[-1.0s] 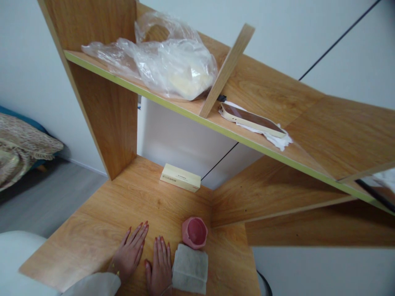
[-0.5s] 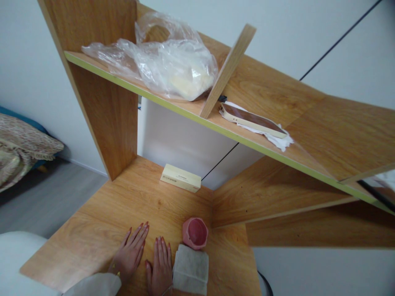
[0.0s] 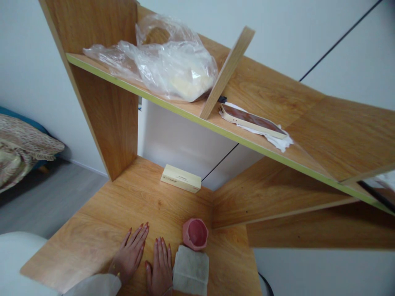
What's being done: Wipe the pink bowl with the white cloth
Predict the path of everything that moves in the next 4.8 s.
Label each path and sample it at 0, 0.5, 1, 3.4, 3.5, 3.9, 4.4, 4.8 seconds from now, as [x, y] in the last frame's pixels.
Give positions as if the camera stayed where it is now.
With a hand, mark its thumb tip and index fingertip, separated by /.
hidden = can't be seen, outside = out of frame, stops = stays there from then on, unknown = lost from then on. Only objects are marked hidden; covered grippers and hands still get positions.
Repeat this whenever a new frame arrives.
pink bowl: [195, 234] [195, 234] [195, 234] hidden hidden [151, 210] [148, 209] [148, 209]
white cloth: [191, 271] [191, 271] [191, 271] [135, 246] [135, 246] [137, 242] [137, 243] [131, 244]
left hand: [140, 246]/[150, 229] [140, 245]/[150, 229] [140, 246]/[149, 229] [130, 239]/[133, 231] [126, 239]/[128, 229] [136, 245]/[132, 228] [130, 243]/[130, 230] [119, 239]/[121, 221]

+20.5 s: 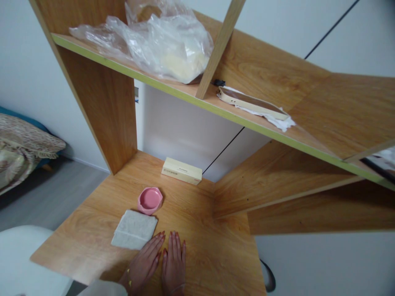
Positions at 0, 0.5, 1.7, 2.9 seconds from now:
pink bowl: [150, 201] [150, 201] [154, 210] [164, 228]
white cloth: [135, 229] [135, 229] [169, 233] [166, 243]
left hand: [155, 257]/[165, 239] [133, 216]/[136, 202] [146, 209]/[147, 201] [162, 229]/[163, 209]
right hand: [166, 252]/[169, 235] [149, 239]/[147, 227] [180, 219]/[179, 225] [171, 226]/[172, 219]

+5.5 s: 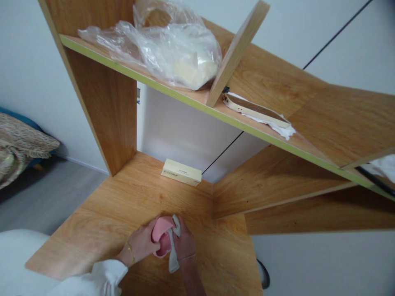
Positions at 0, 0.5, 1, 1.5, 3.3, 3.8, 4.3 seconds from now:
pink bowl: [163, 235] [167, 227] [163, 240] [167, 228] [166, 236] stops
white cloth: [174, 244] [168, 251] [175, 236] [172, 254] [175, 249] stops
left hand: [155, 243]/[160, 218] [167, 240]/[160, 211] [162, 242]/[164, 218] [166, 241]/[163, 218] [162, 245]/[161, 219] stops
right hand: [172, 229]/[176, 216] [174, 225]/[169, 225] [171, 230]/[174, 217] [174, 228]/[172, 229] [173, 233]/[173, 221] stops

